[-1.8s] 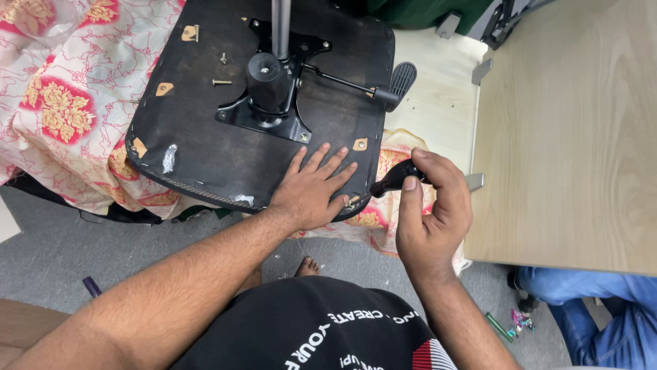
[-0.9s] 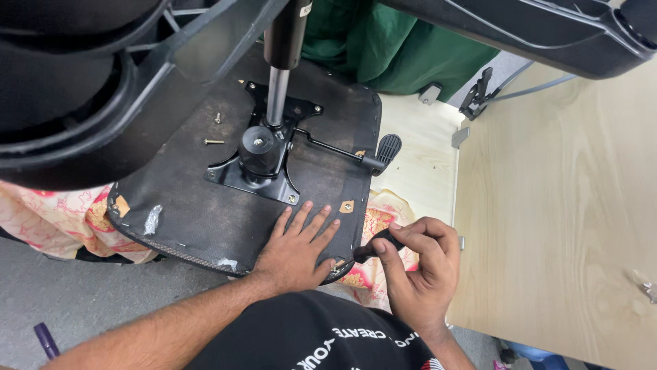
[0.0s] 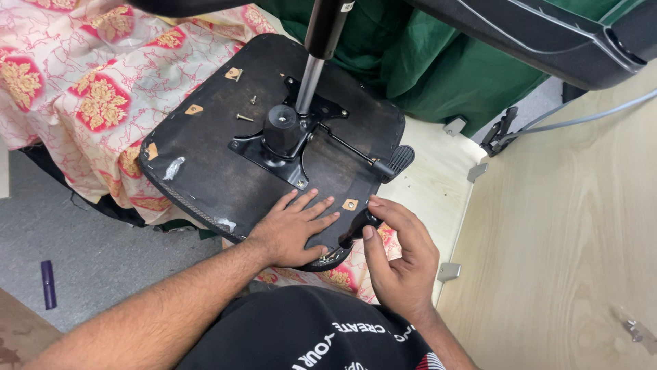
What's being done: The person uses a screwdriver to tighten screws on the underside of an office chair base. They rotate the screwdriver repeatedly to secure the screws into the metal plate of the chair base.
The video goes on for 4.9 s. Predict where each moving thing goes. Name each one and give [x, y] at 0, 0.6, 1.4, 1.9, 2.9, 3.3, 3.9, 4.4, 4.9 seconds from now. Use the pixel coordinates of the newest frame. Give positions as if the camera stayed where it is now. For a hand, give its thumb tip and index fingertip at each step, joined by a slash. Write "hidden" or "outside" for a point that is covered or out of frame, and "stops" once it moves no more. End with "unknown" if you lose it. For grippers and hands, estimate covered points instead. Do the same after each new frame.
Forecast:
brass screw: [330, 253] [332, 255] [333, 257] [331, 258] [334, 259] [339, 256] [353, 252] stops

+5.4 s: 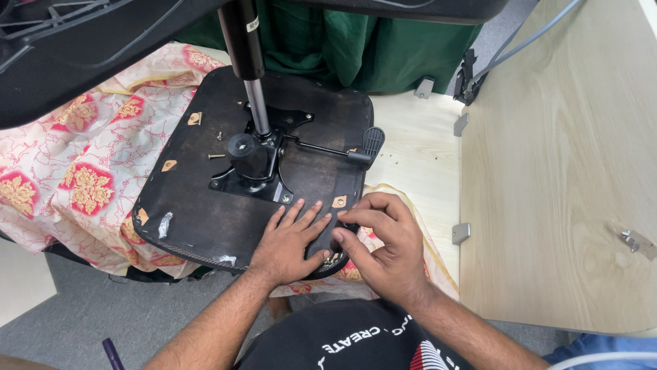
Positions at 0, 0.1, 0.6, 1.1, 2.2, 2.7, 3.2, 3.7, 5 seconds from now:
right hand: [341, 236]/[343, 217] [346, 231]/[348, 203] [344, 231]/[341, 201] [341, 237]/[339, 208] [338, 242]/[335, 214] [332, 242]/[329, 220] [331, 243]/[330, 220] [332, 245]/[333, 222] [345, 236]/[334, 216]

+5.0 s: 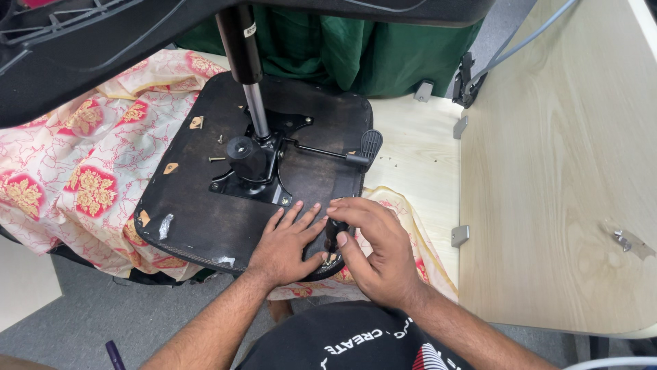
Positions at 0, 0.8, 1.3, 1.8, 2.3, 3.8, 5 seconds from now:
right hand: [343, 236]/[333, 216] [327, 246]/[330, 220] [329, 248]/[330, 219] [327, 245]/[335, 221] stops

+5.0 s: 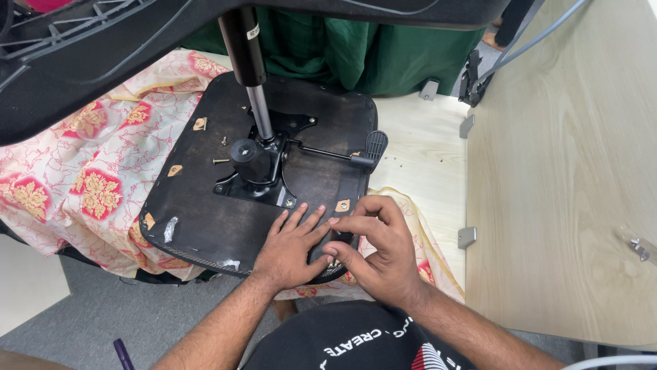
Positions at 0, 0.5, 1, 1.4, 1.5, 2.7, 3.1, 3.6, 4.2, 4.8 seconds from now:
left hand: [332, 258]/[330, 219] [331, 258]/[327, 222] [332, 254]/[325, 231] [330, 256]/[327, 226] [332, 256]/[330, 221] [327, 256]/[320, 239] [329, 261]/[327, 228] [327, 260]/[321, 234] [331, 260]/[326, 232] [331, 261]/[329, 227]
right hand: [327, 248]/[332, 223] [329, 246]/[332, 220] [327, 248]/[326, 225] [341, 237]/[329, 216] [339, 240]/[331, 217] [327, 247]/[332, 224] [342, 239]/[331, 220] [346, 236]/[335, 217] [340, 242]/[335, 220] [331, 246]/[333, 223]

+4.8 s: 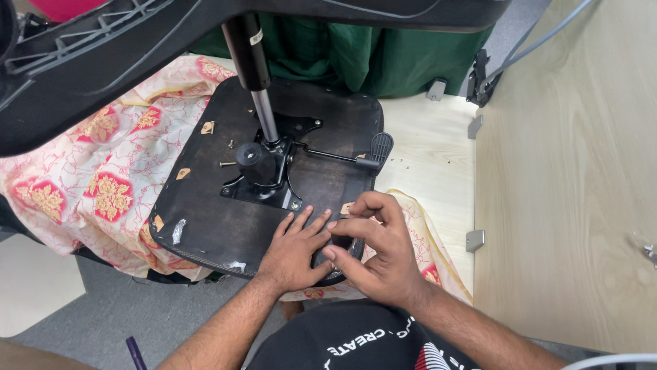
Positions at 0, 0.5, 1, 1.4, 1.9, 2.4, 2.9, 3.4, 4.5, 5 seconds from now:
black-handled screwdriver: [342, 242] [342, 239] [337, 244] [337, 250] [338, 239] [337, 233] [340, 227] [340, 231] [340, 238] [339, 237]
left hand: [334, 263]/[332, 229] [334, 268]/[334, 227] [335, 269]/[331, 230] [331, 285]/[330, 266] [342, 283]/[342, 260] [339, 282]/[339, 264] [340, 282]/[339, 266] [340, 282]/[332, 270] [339, 289]/[331, 272] [339, 288]/[333, 273]
right hand: [332, 249]/[334, 226] [344, 244]/[342, 224] [343, 247]/[332, 230] [329, 254]/[328, 237] [344, 244]/[332, 224] [343, 238]/[333, 214] [344, 237]/[337, 205] [345, 238]/[331, 216] [334, 248]/[336, 221] [332, 245]/[335, 220]

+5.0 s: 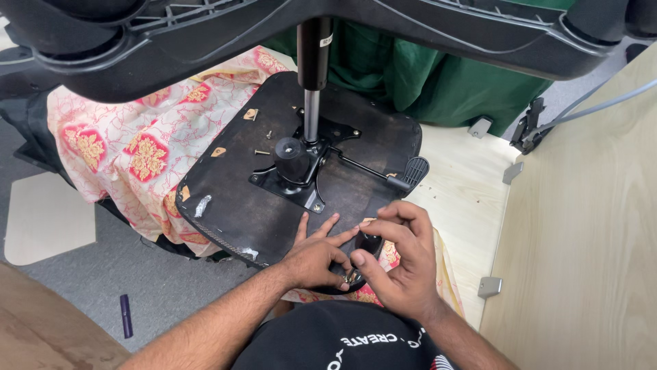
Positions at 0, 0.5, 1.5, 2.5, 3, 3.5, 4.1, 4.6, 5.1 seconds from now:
black-handled screwdriver: [368, 245] [360, 244] [364, 240] [390, 227] [416, 206] [448, 176] [421, 188] [411, 190] [410, 188]
brass screw: [350, 277] [347, 277] [347, 277] [338, 240] [333, 225] hidden hidden hidden hidden
left hand: [346, 295]/[343, 279] [344, 295]/[342, 279] [345, 294]/[343, 280] [340, 244]/[340, 233] [332, 230]/[332, 219] [343, 227]/[344, 212] [369, 240]/[365, 214] stops
right hand: [358, 251]/[367, 226] [364, 250]/[363, 227] [369, 241]/[362, 219] [385, 232]/[391, 213] [411, 211]/[430, 188] [445, 175]/[471, 158] [417, 191]/[439, 172] [400, 185]/[425, 173] [404, 183]/[421, 176]

